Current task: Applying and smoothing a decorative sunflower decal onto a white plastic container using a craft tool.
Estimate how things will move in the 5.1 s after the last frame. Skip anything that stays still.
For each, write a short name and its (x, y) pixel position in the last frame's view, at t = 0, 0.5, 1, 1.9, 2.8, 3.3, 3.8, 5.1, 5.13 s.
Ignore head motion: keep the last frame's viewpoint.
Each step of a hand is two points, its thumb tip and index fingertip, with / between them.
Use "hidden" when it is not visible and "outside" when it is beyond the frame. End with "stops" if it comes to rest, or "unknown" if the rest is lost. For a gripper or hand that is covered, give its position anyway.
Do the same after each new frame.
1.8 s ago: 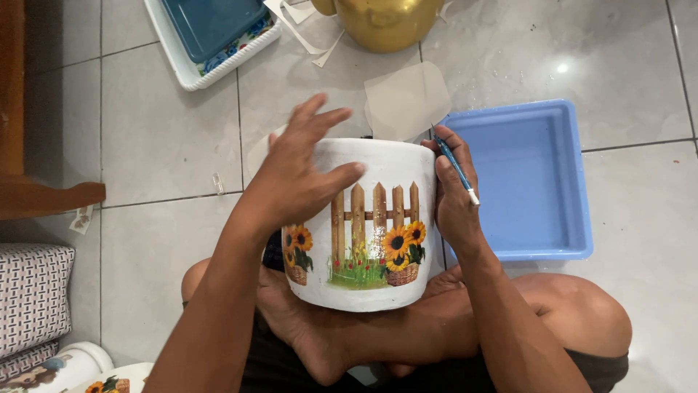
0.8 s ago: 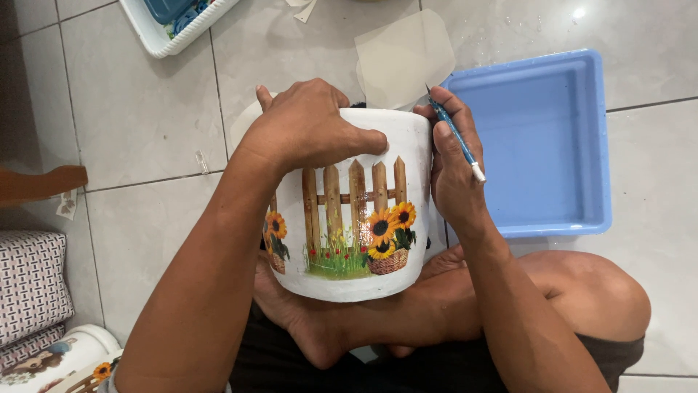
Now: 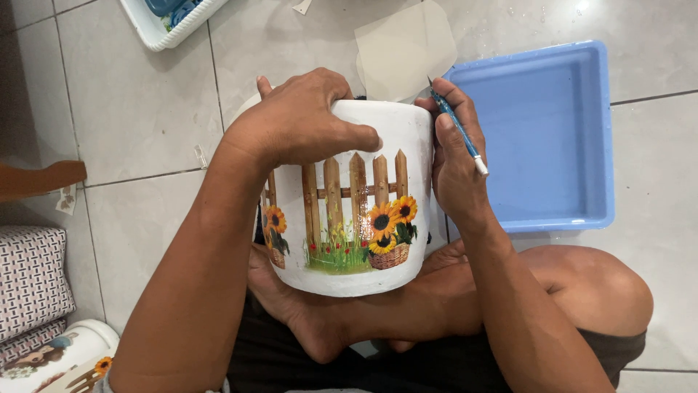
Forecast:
white container with sunflower and fence decals: (348, 198) (347, 197) (346, 194) (329, 191) stops
blue craft knife: (459, 128) (459, 127) (498, 134) (450, 95) (441, 99) (439, 99) (437, 101) (431, 86) (431, 86)
left hand: (371, 146)/(342, 119) (375, 147)/(344, 115) (371, 134)/(348, 118) (351, 104)/(347, 137) (351, 107)/(345, 140) (350, 107)/(340, 142) (347, 106)/(338, 143) (352, 109)/(342, 135) (352, 109)/(342, 134)
right hand: (444, 119)/(434, 87) (444, 119)/(434, 87) (479, 117)/(490, 79) (399, 155)/(395, 137) (391, 164)/(390, 154) (391, 166)/(392, 155) (386, 166)/(389, 156) (386, 141)/(387, 124) (387, 140)/(388, 123)

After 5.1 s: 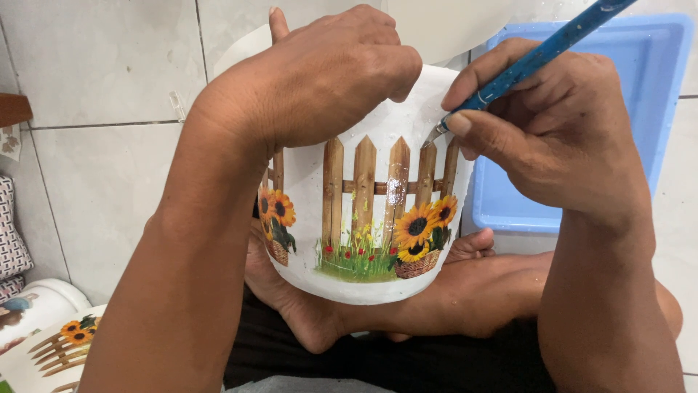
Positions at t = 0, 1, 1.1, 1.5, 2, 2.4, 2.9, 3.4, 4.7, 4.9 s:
blue craft knife: (540, 57) (533, 85) (533, 85) (531, 85) (523, 71) (520, 70) (523, 63) (550, 57) (550, 226) (546, 223)
left hand: (407, 73)/(381, 104) (403, 67)/(390, 92) (403, 65)/(388, 95) (405, 67)/(386, 91) (406, 69)/(385, 97) (405, 73)/(386, 99) (403, 77)/(381, 97) (406, 72)/(385, 98) (399, 76)/(363, 101) (395, 78)/(358, 102)
right hand: (453, 126)/(458, 102) (443, 154)/(448, 144) (444, 154)/(446, 145) (442, 156)/(446, 146) (436, 144)/(443, 127) (441, 143)/(446, 120) (442, 127)/(451, 106) (476, 108)/(479, 75) (459, 203)/(473, 194) (456, 205)/(469, 193)

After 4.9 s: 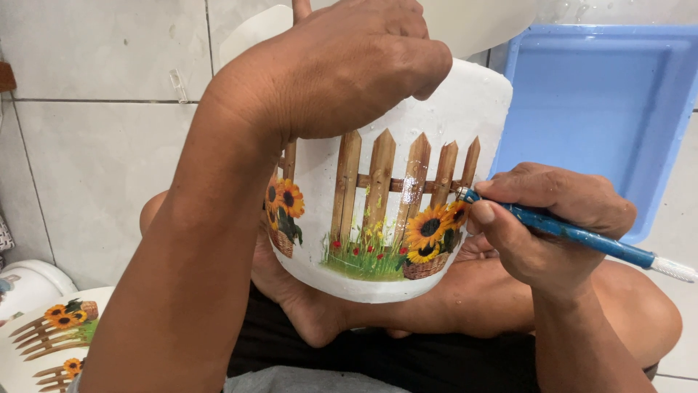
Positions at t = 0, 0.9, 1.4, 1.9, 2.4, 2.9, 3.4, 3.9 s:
blue craft knife: (567, 230) (568, 228) (572, 226) (599, 195) (583, 204) (584, 201) (582, 199) (582, 196)
left hand: (421, 72)/(380, 95) (420, 75)/(393, 100) (417, 79)/(397, 92) (412, 75)/(396, 89) (409, 74)/(396, 88) (413, 80)/(402, 86) (410, 80)/(401, 83) (407, 78)/(404, 76)
right hand: (473, 206)/(488, 195) (474, 205)/(489, 192) (479, 203)/(495, 193) (515, 188)/(542, 167) (483, 192)/(495, 178) (484, 188)/(493, 177) (488, 186)/(493, 176) (490, 183)/(499, 170)

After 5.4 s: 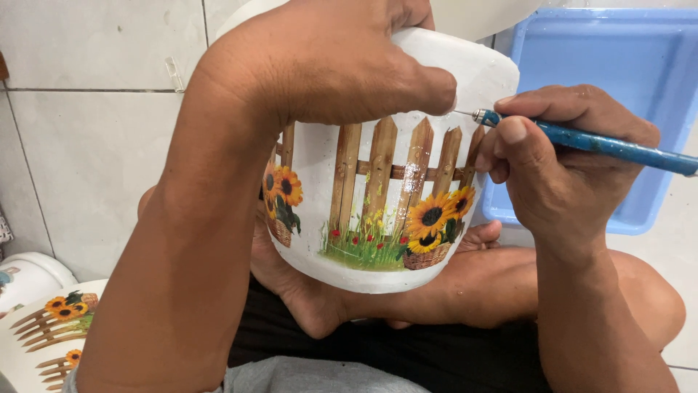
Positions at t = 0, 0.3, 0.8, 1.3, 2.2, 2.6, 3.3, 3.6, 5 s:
white container with sunflower and fence decals: (385, 160) (382, 160) (381, 163) (383, 162) (381, 160) (380, 160) (377, 166) (380, 166) (374, 170)
blue craft knife: (592, 142) (603, 183) (530, 218) (524, 221) (524, 232) (550, 239) (489, 230) (489, 228) (455, 245)
left hand: (426, 101)/(411, 65) (407, 96)/(408, 63) (407, 79)/(412, 60) (420, 75)/(416, 52) (417, 75)/(416, 52) (418, 74)/(414, 54) (434, 16)/(430, 57) (432, 18)/(434, 51) (436, 34)/(435, 60)
right hand: (507, 128)/(513, 113) (525, 149)/(538, 132) (465, 162)/(480, 157) (456, 159)/(476, 161) (458, 173)/(482, 178) (484, 180)/(500, 175) (429, 171)/(445, 166) (430, 170)/(444, 166) (400, 182)/(413, 176)

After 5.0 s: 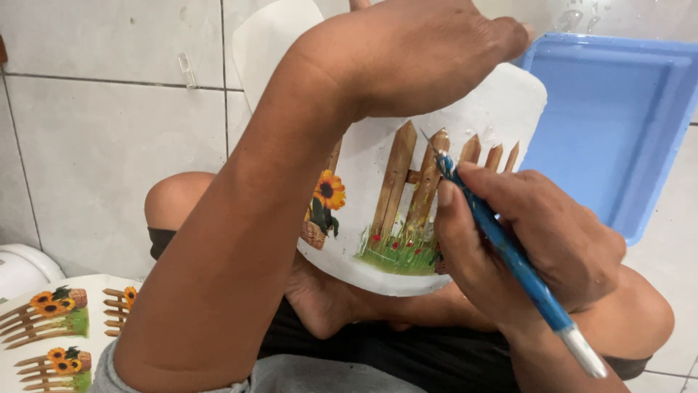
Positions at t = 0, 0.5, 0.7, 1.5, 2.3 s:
blue craft knife: (507, 247) (489, 236) (487, 236) (629, 223) (616, 185)
left hand: (497, 47)/(483, 71) (498, 44)/(487, 78) (498, 41)/(480, 85) (498, 51)/(475, 78) (473, 95)/(462, 71)
right hand: (451, 185)/(468, 180) (438, 176)/(454, 170) (439, 171)/(455, 168) (550, 174)/(593, 165) (539, 160)/(555, 145)

